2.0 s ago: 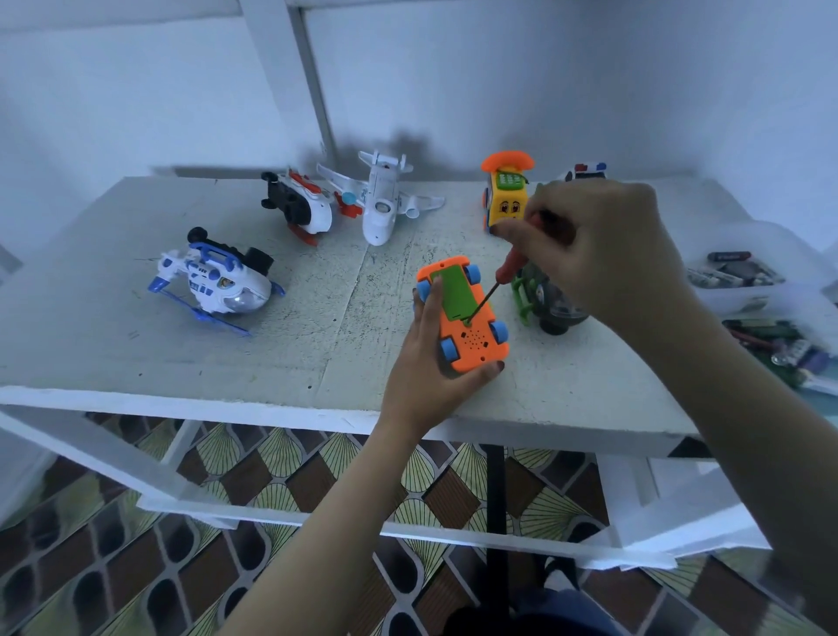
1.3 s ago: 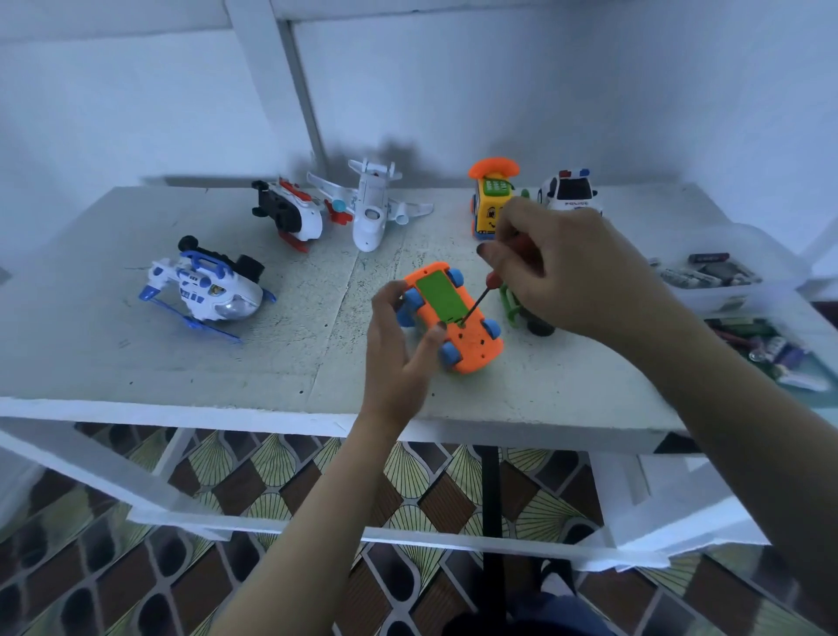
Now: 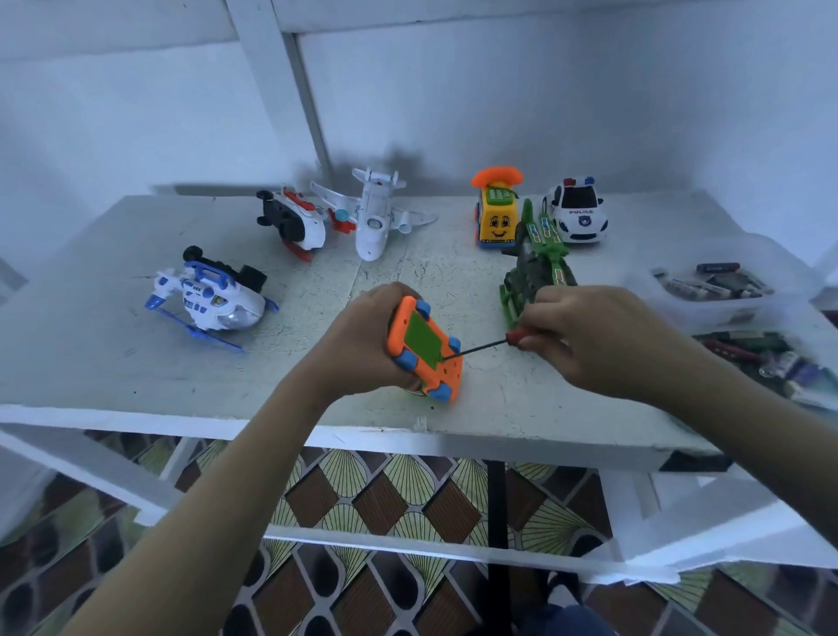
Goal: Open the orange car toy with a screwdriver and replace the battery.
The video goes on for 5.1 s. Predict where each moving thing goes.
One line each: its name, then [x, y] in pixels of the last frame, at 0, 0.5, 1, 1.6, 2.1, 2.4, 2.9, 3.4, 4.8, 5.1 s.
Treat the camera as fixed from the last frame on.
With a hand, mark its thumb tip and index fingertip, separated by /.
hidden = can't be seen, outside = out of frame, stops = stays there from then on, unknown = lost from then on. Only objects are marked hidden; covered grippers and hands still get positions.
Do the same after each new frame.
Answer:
orange and green toy phone car: [424, 350] [431, 349] [431, 348] [430, 351] [436, 352] [442, 355] [438, 353] [432, 350] [429, 349] [421, 351]
red-handled screwdriver: [513, 338] [521, 352] [522, 350] [525, 371] [526, 361] [528, 370] [522, 372] [508, 360] [515, 389] [513, 389]
left hand: [425, 386]/[423, 312] [427, 386]/[435, 310] [427, 382]/[436, 307] [427, 386]/[434, 312] [439, 387]/[443, 311] [438, 389]/[451, 315] [437, 389]/[446, 313] [433, 385]/[436, 310] [440, 381]/[422, 317] [434, 386]/[417, 316]
right hand: [516, 335]/[530, 337] [524, 367]/[538, 350] [516, 343]/[541, 362] [520, 388]/[537, 377] [520, 350]/[542, 367] [520, 358]/[539, 386] [513, 386]/[519, 364] [501, 355]/[541, 368] [512, 396]/[526, 408] [506, 417]/[520, 409]

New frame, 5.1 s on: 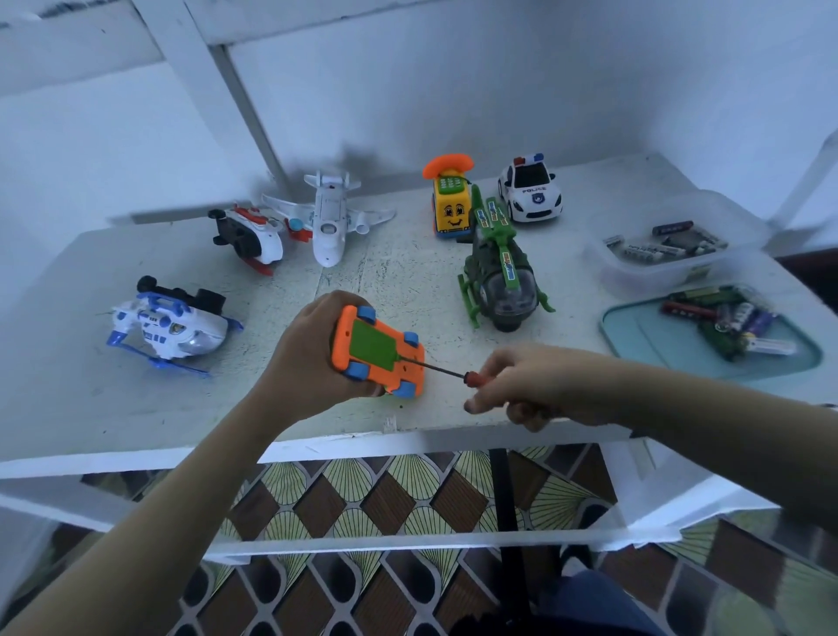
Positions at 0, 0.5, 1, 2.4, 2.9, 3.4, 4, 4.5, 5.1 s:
orange and green toy phone car: [377, 353] [382, 351] [382, 354] [380, 348] [384, 346] [389, 346] [383, 350] [380, 339] [425, 334]
red-handled screwdriver: [470, 379] [469, 338] [476, 384] [468, 386] [461, 328] [480, 350] [485, 368] [551, 354] hidden
left hand: [393, 387]/[371, 318] [397, 382]/[376, 318] [393, 389]/[376, 315] [390, 382]/[373, 317] [391, 381]/[381, 314] [391, 381]/[392, 306] [389, 389]/[383, 310] [389, 389]/[366, 305] [427, 353]/[411, 289]
right hand: [465, 408]/[480, 398] [480, 342]/[492, 342] [474, 388]/[490, 405] [469, 383]/[479, 412] [482, 326]/[482, 322] [479, 344]/[498, 373] [491, 360]/[497, 399] [561, 364]/[572, 354] [472, 403]/[440, 317]

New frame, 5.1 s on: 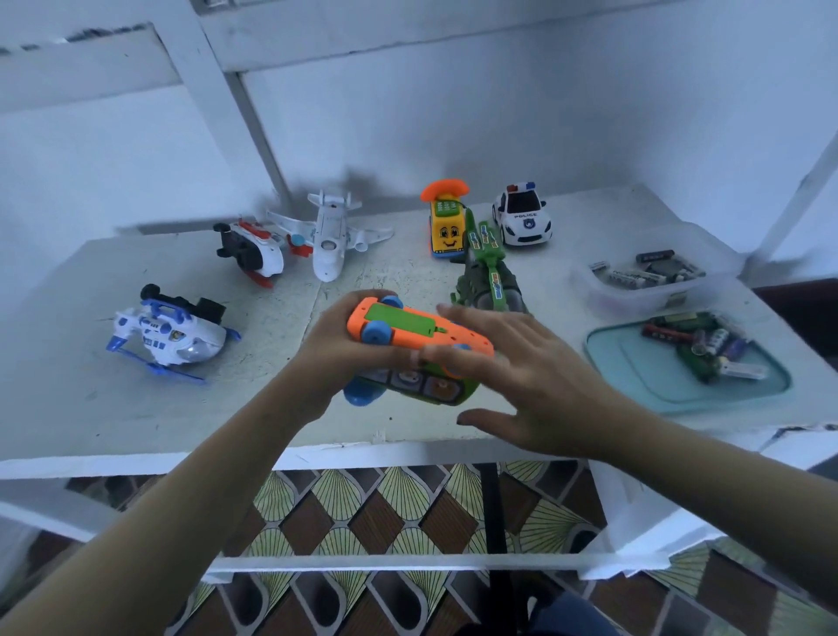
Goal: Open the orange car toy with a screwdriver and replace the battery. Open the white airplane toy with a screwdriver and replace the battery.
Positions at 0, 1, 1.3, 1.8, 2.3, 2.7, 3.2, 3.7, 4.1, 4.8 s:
orange and green toy phone car: [414, 349] [389, 266] [380, 287] [377, 295] [371, 300] stops
red-handled screwdriver: hidden hidden [528, 357] [528, 357] [528, 357] [525, 370] [454, 338] [359, 301] [330, 301] [340, 216]
white toy airplane: [330, 236] [330, 236] [330, 236] [330, 236] [330, 236] [330, 236] [328, 230] [328, 230] [329, 229] [314, 215]
left hand: [414, 366]/[403, 306] [378, 273]/[378, 259] [370, 294]/[372, 282] [369, 298]/[379, 291] [366, 292]/[352, 286] [343, 280]/[310, 269] [328, 266]/[297, 233] [313, 257]/[315, 253] [326, 260]/[320, 241] [297, 278]/[274, 249]
right hand: [457, 417]/[427, 333] [381, 291]/[405, 274] [370, 305]/[394, 295] [374, 317]/[390, 298] [415, 330]/[424, 339] [570, 377]/[558, 372] [478, 349]/[486, 346] [388, 321]/[391, 319] [358, 325]/[361, 319] [298, 218]/[336, 230]

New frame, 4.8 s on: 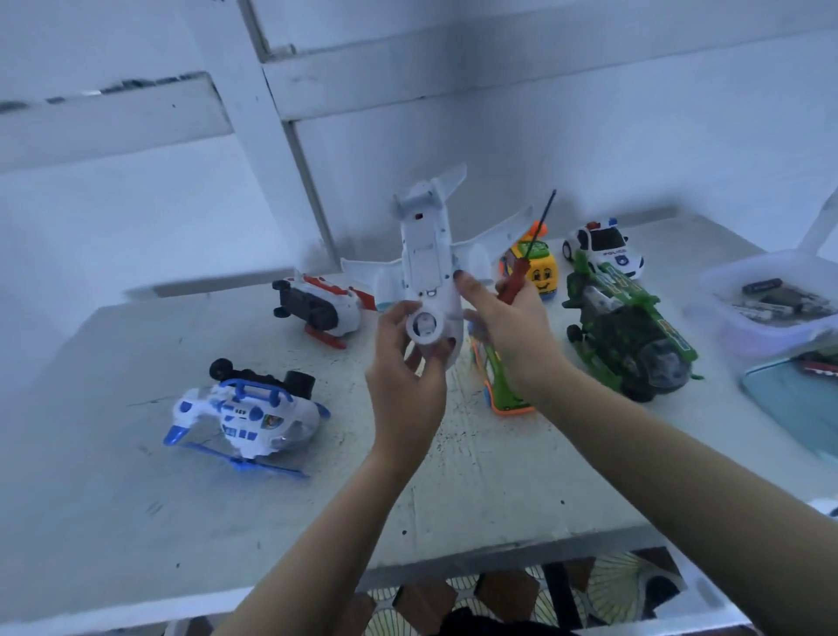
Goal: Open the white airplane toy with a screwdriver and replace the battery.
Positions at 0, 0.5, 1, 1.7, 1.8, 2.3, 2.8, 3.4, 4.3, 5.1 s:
red-handled screwdriver: [521, 268] [482, 343] [499, 247] [348, 377] [336, 384] [327, 390] [327, 392] [322, 379] stops
white toy airplane: [428, 265] [401, 327] [380, 367] [374, 410] [372, 410] [373, 412] [373, 412] [377, 409] stops
white battery cover: [422, 260] [389, 330] [366, 374] [370, 406] stops
left hand: [436, 341]/[419, 309] [417, 380]/[358, 357] [370, 435]/[325, 399] [368, 463]/[324, 410] [369, 465]/[327, 409] [370, 465]/[331, 411] [368, 465]/[336, 414] [377, 452]/[344, 428] stops
right hand: [447, 272]/[472, 282] [418, 336]/[434, 323] [503, 252]/[482, 270] [353, 364]/[350, 320] [348, 367]/[342, 332] [343, 373]/[335, 346] [345, 378]/[333, 355] [328, 333]/[327, 306] [310, 323]/[288, 318] [303, 332]/[296, 283]

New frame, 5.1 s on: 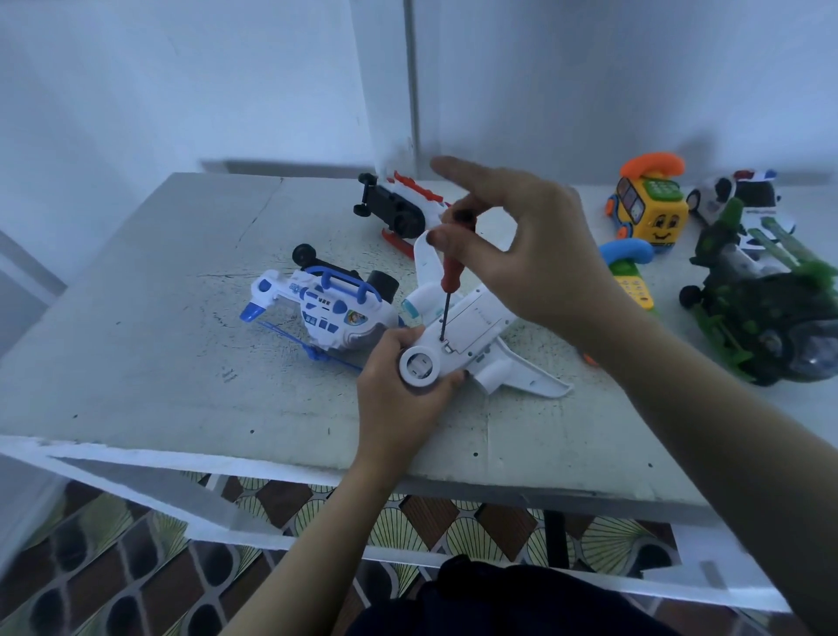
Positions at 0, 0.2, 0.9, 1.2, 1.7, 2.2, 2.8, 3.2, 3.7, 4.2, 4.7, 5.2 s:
red-handled screwdriver: [452, 275] [451, 273] [464, 276] [506, 298] [536, 353] [524, 366] [534, 353] [512, 360] [522, 365] [559, 370] [597, 315] [812, 208]
white toy airplane: [465, 329] [466, 330] [465, 328] [465, 313] [472, 301] [475, 283] [482, 284] [479, 276] [471, 274] [483, 248] [495, 207] [704, 102]
white battery cover: [466, 329] [469, 328] [466, 328] [464, 319] [470, 307] [473, 291] [479, 290] [478, 283] [487, 286] [547, 346] stops
green battery: hidden hidden hidden hidden hidden hidden hidden hidden hidden [493, 254] [506, 213] [739, 97]
blue and yellow battery: hidden hidden hidden hidden hidden hidden hidden hidden [466, 275] [485, 246] [493, 203] [705, 92]
left hand: [461, 372]/[429, 344] [462, 374]/[431, 345] [467, 371]/[429, 344] [466, 366]/[425, 345] [483, 359]/[440, 336] [486, 331]/[442, 317] [492, 332]/[448, 316] [484, 324]/[448, 311] [482, 316]/[446, 301] [478, 303]/[449, 272] [492, 261]/[447, 226] [637, 175]/[626, 113]
right hand: [432, 221]/[431, 163] [455, 221]/[420, 184] [483, 231]/[444, 198] [503, 295]/[501, 263] [536, 354]/[549, 367] [513, 359]/[538, 385] [533, 354]/[570, 384] [503, 359]/[520, 374] [512, 363]/[527, 382] [555, 365]/[581, 397] [588, 314]/[602, 349] [812, 228]/[800, 221]

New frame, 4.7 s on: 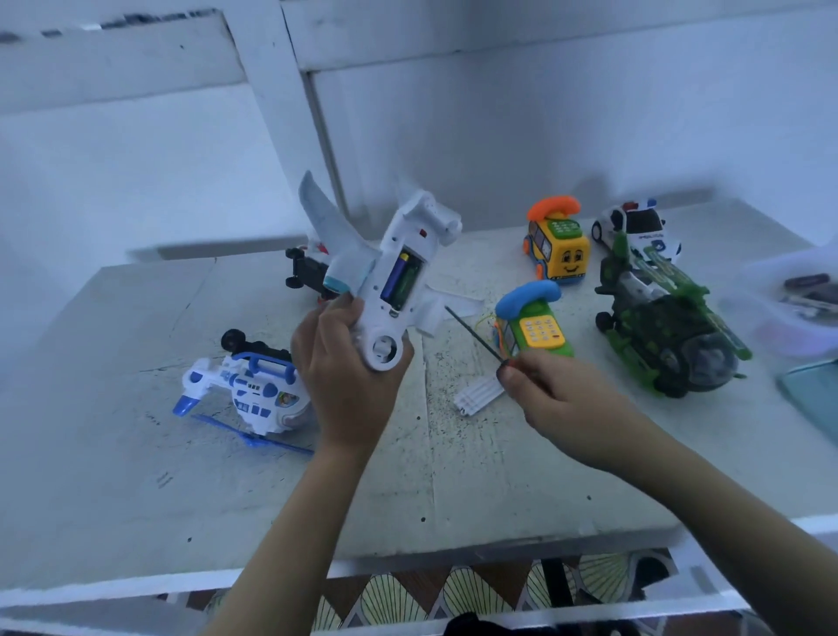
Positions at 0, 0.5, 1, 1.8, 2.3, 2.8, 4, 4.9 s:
red-handled screwdriver: [505, 366] [645, 257] [820, 219] outside outside outside outside outside
white toy airplane: [398, 279] [551, 174] [767, 126] outside outside outside outside outside
green battery: [406, 285] [559, 180] [783, 128] outside outside outside outside outside
blue and yellow battery: [395, 275] [549, 167] [765, 120] outside outside outside outside outside
left hand: [405, 328]/[355, 303] [515, 236]/[487, 192] [723, 183]/[695, 140] [812, 179]/[811, 143] [822, 182]/outside [798, 203]/outside outside [835, 215]/outside
right hand: [496, 366]/[516, 398] [650, 273]/[638, 270] [821, 230]/[807, 233] outside outside outside outside outside

